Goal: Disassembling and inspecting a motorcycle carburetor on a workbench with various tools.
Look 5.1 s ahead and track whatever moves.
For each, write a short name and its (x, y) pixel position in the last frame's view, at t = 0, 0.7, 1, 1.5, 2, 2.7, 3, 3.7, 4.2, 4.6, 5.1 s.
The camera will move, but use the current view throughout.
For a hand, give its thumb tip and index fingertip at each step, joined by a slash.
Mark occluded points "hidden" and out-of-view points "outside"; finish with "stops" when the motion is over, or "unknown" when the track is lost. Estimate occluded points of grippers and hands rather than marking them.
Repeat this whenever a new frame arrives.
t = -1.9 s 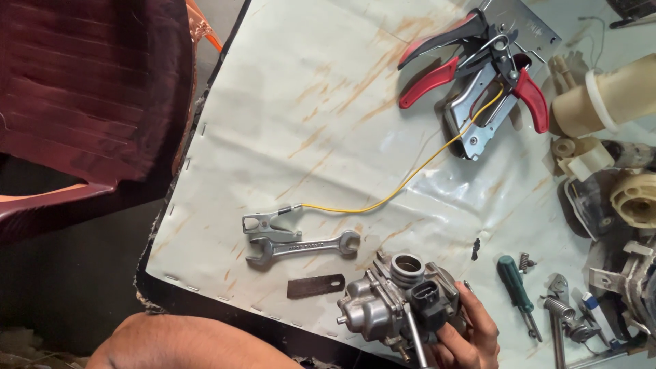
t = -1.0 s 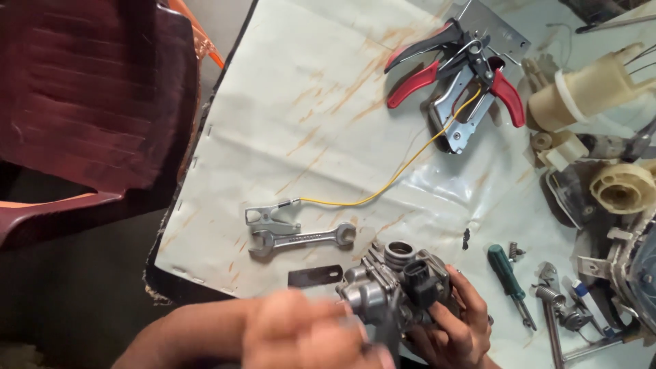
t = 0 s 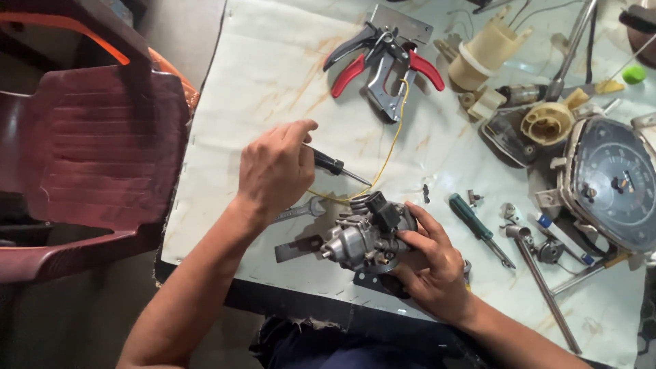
metal carburetor: (367, 234) (371, 238) (374, 244) (369, 239) (367, 242) (354, 251) stops
black-handled screwdriver: (330, 164) (277, 158) stops
small metal spring: (470, 195) (470, 195) (470, 195) (470, 195) (470, 195) (470, 195) (470, 195) (464, 194) (410, 150) (390, 157) (401, 155)
left hand: (299, 144)/(311, 125) (346, 233)/(368, 183) (343, 270)/(365, 204) (357, 278)/(371, 190) (355, 257)/(380, 187) (356, 252)/(379, 185) (360, 195)/(360, 170) (470, 199)/(467, 193) (415, 157)/(415, 157) (397, 161)/(399, 170) (402, 159)/(401, 164)
right hand: (386, 264)/(403, 231) (405, 254)/(405, 229) (428, 240)/(430, 224) (531, 192)/(533, 180) (491, 196)/(485, 181) (473, 194)/(485, 185) (469, 219)/(484, 214) (391, 367)/(418, 347) (379, 356)/(408, 343) (377, 356)/(406, 340) (496, 255)/(503, 246)

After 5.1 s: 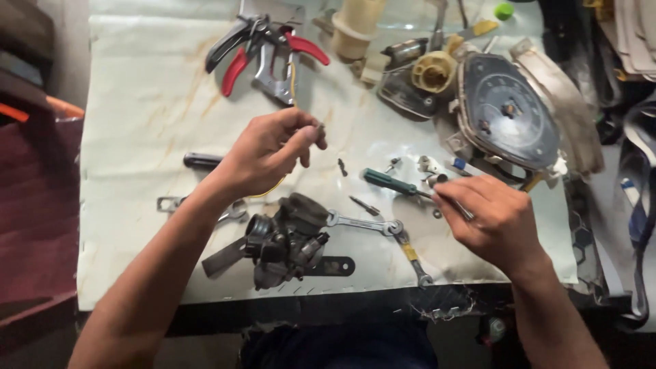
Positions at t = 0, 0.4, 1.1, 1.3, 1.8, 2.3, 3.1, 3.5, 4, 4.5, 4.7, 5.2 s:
small metal spring: (320, 128) (314, 123) (305, 114) (314, 127) (316, 131) (316, 133) (317, 137) (314, 131) (319, 131) (318, 125) (321, 130) (321, 122)
wrench with yellow tape: (410, 253) (410, 237) (436, 231) (439, 231) (444, 228) stops
short hollow metal cylinder: (436, 181) (436, 181) (420, 210) (415, 219) (422, 201) stops
white pen with blue ends: (474, 170) (474, 170) (474, 170) (474, 170) (474, 170) (500, 187) (525, 195) (514, 180) stops
left hand: (313, 131)/(319, 137) (311, 130)/(316, 134) (303, 120)/(304, 118) (306, 129)/(314, 130) (309, 134)/(313, 132) (310, 136)/(315, 133) (314, 142)/(312, 134) (311, 134)/(312, 129) (316, 138)/(313, 127) (311, 127)/(317, 123) (317, 135)/(315, 124) (317, 128)/(313, 119)
right hand: (431, 202)/(435, 192) (405, 243)/(407, 220) (436, 213)/(447, 196) (416, 228)/(426, 209) (462, 198)/(473, 177) (507, 190)/(515, 185) (525, 208)/(539, 198) (495, 213)/(506, 181) (492, 221)/(501, 189) (480, 211)/(482, 194) (458, 216)/(456, 208) (450, 212)/(450, 204)

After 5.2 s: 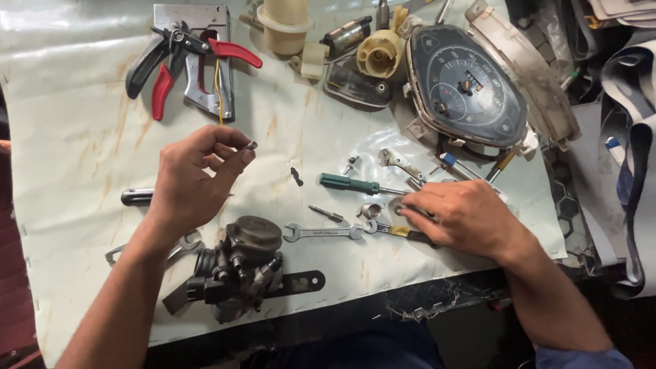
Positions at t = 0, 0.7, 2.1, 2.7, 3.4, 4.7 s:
metal carburetor: (240, 269) (240, 269) (240, 269) (240, 269) (245, 272) (249, 125)
small metal spring: (251, 146) (232, 140) (238, 159) hidden hidden hidden
left hand: (247, 154)/(242, 144) (225, 149)/(225, 137) (237, 170)/(242, 156) (152, 109)/(162, 100) (70, 86)/(109, 86) (72, 88)/(105, 88)
right hand: (410, 214)/(409, 204) (407, 200)/(410, 191) (348, 225)/(340, 206) (320, 274)/(309, 216) (243, 324)/(243, 224) (288, 173)/(273, 56)

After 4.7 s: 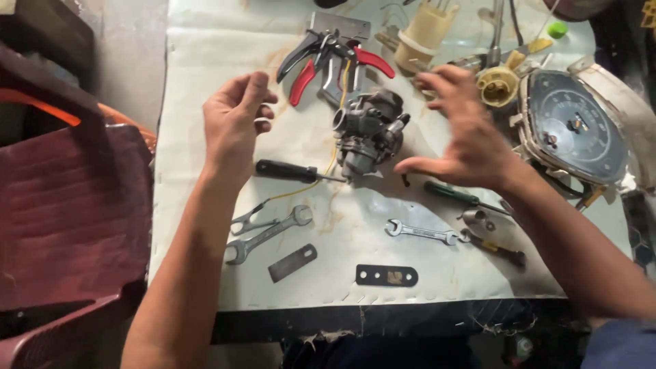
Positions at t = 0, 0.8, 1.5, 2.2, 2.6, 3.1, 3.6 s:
small metal spring: hidden (262, 90) (262, 83) (270, 80) (279, 75) hidden hidden
green-handled screwdriver: (461, 197) (459, 197) (501, 173) (482, 184) (477, 179) (500, 198) (500, 192)
slim metal needle screw: hidden (469, 181) (525, 155) (502, 194) (499, 189) hidden hidden
left hand: (262, 73)/(272, 79) (257, 88)/(262, 96) (254, 86)/(260, 95) (268, 85)/(270, 80) (281, 76)/(280, 67) (281, 89)/(286, 84) (297, 107)/(305, 105)
right hand: (401, 173)/(423, 75) (467, 206)/(466, 192) (509, 182)/(518, 169) (500, 222)/(497, 212) (495, 218)/(501, 209) (486, 215)/(488, 181) (399, 145)/(402, 83)

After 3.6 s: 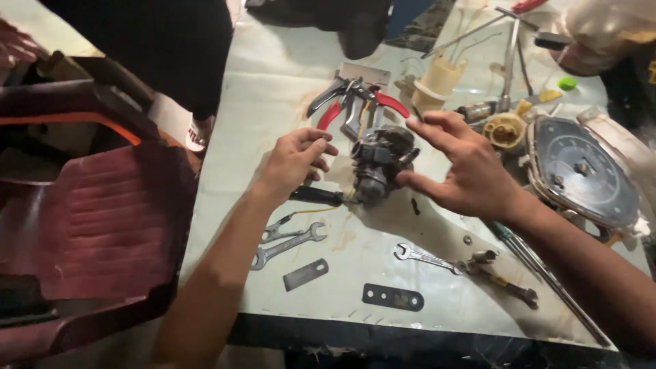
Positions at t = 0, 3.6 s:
left hand: (323, 142)/(330, 140) (471, 127)/(471, 121)
right hand: (408, 178)/(413, 126) (415, 323)/(409, 319)

